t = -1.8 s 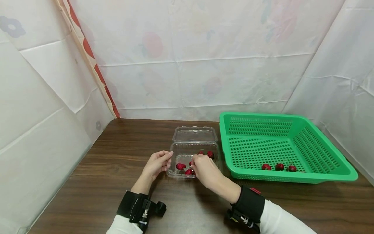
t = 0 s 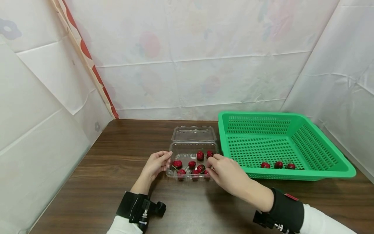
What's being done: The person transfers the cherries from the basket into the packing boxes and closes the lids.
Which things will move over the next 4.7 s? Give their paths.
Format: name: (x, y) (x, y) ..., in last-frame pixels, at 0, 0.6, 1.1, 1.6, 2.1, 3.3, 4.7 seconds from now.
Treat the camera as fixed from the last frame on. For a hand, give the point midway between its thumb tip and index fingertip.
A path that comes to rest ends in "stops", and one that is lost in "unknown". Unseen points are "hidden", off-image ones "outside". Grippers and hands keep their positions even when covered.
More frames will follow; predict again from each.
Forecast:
pair of red cherries: (285, 166) (285, 166) (285, 166) (285, 166) (285, 166) (281, 163) (277, 156)
right hand: (203, 171) (225, 166) (250, 156) (267, 148) (279, 154) (281, 161) (281, 145)

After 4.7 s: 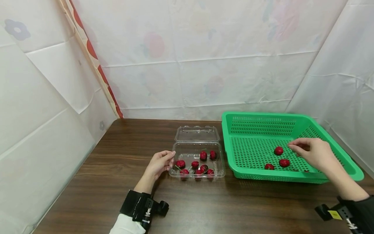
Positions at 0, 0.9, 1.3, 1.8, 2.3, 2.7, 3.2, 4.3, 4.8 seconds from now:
pair of red cherries: (282, 157) (260, 150) (241, 150) (222, 152) (208, 157) (207, 158) (205, 159) hidden hidden
right hand: (285, 146) (264, 141) (244, 142) (221, 146) (204, 150) (200, 153) (201, 158) (198, 165) (196, 163)

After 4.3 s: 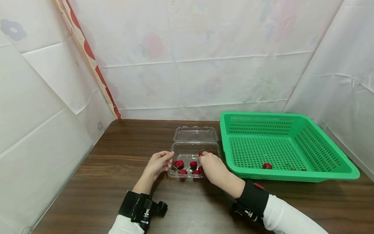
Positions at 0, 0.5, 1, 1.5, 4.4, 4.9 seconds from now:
right hand: (197, 165) (194, 164) (196, 164) (210, 165) unknown

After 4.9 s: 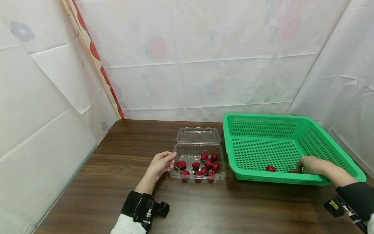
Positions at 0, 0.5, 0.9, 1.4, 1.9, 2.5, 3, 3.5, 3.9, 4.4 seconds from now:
pair of red cherries: (295, 171) (292, 170) (287, 164) (284, 156) (277, 150) (259, 150) (232, 153) (206, 159) (196, 158) (195, 157)

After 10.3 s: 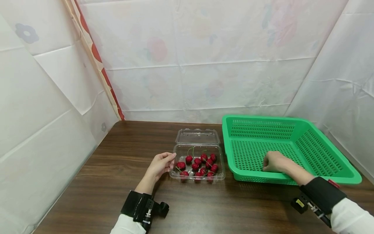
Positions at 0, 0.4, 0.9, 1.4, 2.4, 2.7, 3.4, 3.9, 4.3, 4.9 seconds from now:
red cherries with stems: hidden (264, 170) (263, 167) (261, 160) (231, 153) (220, 153) (201, 155) (192, 158) (189, 161) (186, 164)
right hand: (261, 172) (258, 169) (259, 162) (258, 154) (229, 145) (217, 145) (197, 148) (187, 152) (183, 155) (181, 162)

